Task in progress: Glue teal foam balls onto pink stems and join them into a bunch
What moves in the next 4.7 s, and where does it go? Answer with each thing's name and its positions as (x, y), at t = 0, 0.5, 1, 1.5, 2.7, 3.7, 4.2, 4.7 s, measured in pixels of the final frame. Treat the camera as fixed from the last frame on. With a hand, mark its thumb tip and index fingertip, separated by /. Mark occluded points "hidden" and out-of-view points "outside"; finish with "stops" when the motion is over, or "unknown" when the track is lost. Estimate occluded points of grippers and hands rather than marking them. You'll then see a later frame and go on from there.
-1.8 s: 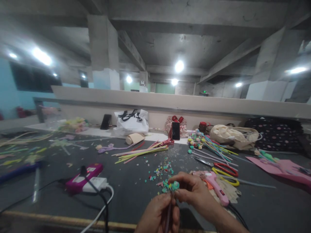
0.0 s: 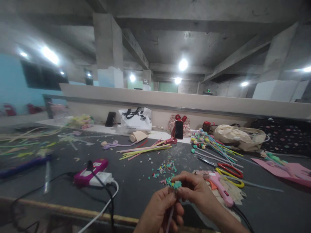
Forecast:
pink stem with teal foam head: (175, 192) (158, 185) (155, 183) (161, 189) (173, 192) (175, 195) (174, 195) (177, 195)
left hand: (179, 190)/(181, 198) (162, 181)/(163, 186) (158, 176)/(158, 179) (165, 183)/(165, 187) (175, 185)/(176, 193) (176, 189)/(177, 194) (177, 188)/(177, 198) (179, 187)/(180, 198)
right hand: (177, 193)/(173, 185) (190, 181)/(186, 177) (182, 178)/(179, 181) (185, 182)/(182, 185) (178, 190)/(179, 194) (180, 193)/(179, 196) (184, 191)/(183, 194) (218, 184)/(224, 193)

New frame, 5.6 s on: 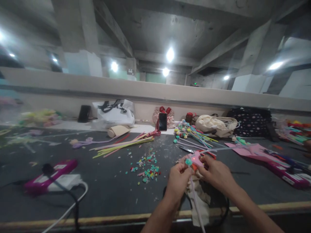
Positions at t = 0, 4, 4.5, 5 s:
pink stem with teal foam head: (191, 177) (150, 180) (150, 185) (152, 187)
left hand: (192, 171)/(192, 172) (152, 172)/(153, 179) (152, 178)/(153, 185) (155, 182)/(155, 189)

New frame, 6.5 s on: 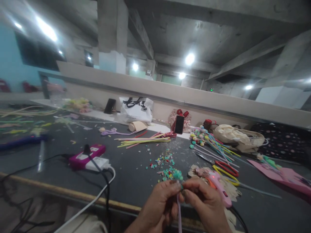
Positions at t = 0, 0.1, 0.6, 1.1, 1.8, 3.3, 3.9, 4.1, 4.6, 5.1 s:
pink stem with teal foam head: (178, 188) (178, 189) (180, 192) (181, 199) (180, 201) (180, 187) (181, 187) (181, 187) (177, 184) (173, 178)
left hand: (180, 183)/(182, 197) (180, 183)/(183, 197) (184, 186)/(180, 198) (182, 196)/(182, 203) (181, 197)/(181, 203) (178, 190)/(179, 195) (178, 191)/(180, 199) (179, 191)/(181, 199) (179, 186)/(176, 193) (174, 178)/(172, 176)
right hand: (185, 192)/(183, 191) (185, 190)/(182, 193) (193, 183)/(193, 191) (188, 186)/(193, 192) (188, 188)/(188, 192) (193, 185)/(194, 187) (180, 187)/(180, 172) (179, 187)/(179, 173) (189, 181)/(184, 177) (173, 182)/(174, 193)

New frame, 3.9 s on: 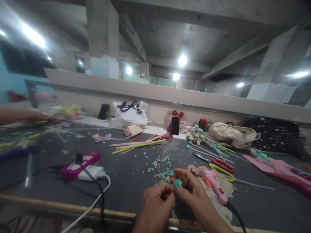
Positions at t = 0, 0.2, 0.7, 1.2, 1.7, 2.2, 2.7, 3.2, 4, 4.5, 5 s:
pink stem with teal foam head: (176, 188) (177, 189) (173, 186) (169, 180) (167, 180) (167, 180) (173, 181) (175, 183) (158, 188) (156, 184) (140, 180)
left hand: (174, 193)/(177, 201) (175, 193)/(177, 201) (175, 188)/(173, 195) (169, 181)/(169, 178) (168, 179)/(168, 177) (168, 180)/(169, 182) (176, 185)/(175, 180) (163, 178)/(162, 191) (161, 183)/(160, 194) (158, 178)/(155, 193) (141, 167)/(140, 173)
right hand: (176, 188)/(175, 173) (175, 189)/(175, 174) (185, 182)/(180, 178) (168, 185)/(170, 195) (165, 185)/(168, 196) (165, 186)/(167, 197) (170, 184)/(172, 193) (172, 186)/(173, 193) (157, 199)/(160, 202) (159, 214)/(162, 220) unknown

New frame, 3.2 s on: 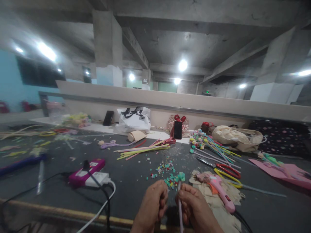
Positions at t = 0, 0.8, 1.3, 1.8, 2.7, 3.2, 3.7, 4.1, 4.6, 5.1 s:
pink stem with teal foam head: (179, 189) (163, 194) (161, 190) (144, 186) (150, 180) (155, 172) (155, 173) (158, 178) (157, 186) (166, 186)
left hand: (168, 184)/(167, 197) (166, 189)/(165, 201) (162, 184)/(160, 199) (145, 173)/(145, 179) (152, 171)/(153, 179) (156, 168)/(158, 177) (156, 168)/(158, 179) (160, 173)/(162, 184) (159, 180)/(160, 188) (167, 180)/(167, 185)
right hand: (177, 192)/(178, 200) (162, 206)/(165, 209) (165, 222)/(168, 228) unknown

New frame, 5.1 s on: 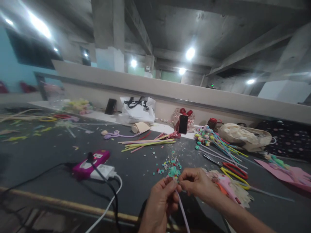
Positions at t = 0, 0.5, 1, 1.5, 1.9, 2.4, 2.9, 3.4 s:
pink stem with teal foam head: (176, 186) (182, 183) (187, 186) (188, 186) (187, 189) (195, 195) (189, 193) (211, 193)
pink hot glue gun: (225, 185) (225, 185) (225, 185) (225, 185) (225, 185) (225, 186) (233, 173) (231, 174)
left hand: (178, 180)/(178, 186) (186, 177)/(185, 185) (189, 179)/(190, 190) (190, 179)/(191, 190) (188, 177)/(191, 193) (196, 186)/(199, 203) (191, 182)/(195, 198) (213, 185)/(214, 191)
right hand: (181, 185)/(181, 188) (186, 181)/(185, 185) (190, 185)/(190, 185) (190, 183)/(190, 185) (224, 174)/(221, 176) (228, 190)/(235, 197) (233, 180)/(231, 178) (228, 181)/(233, 183)

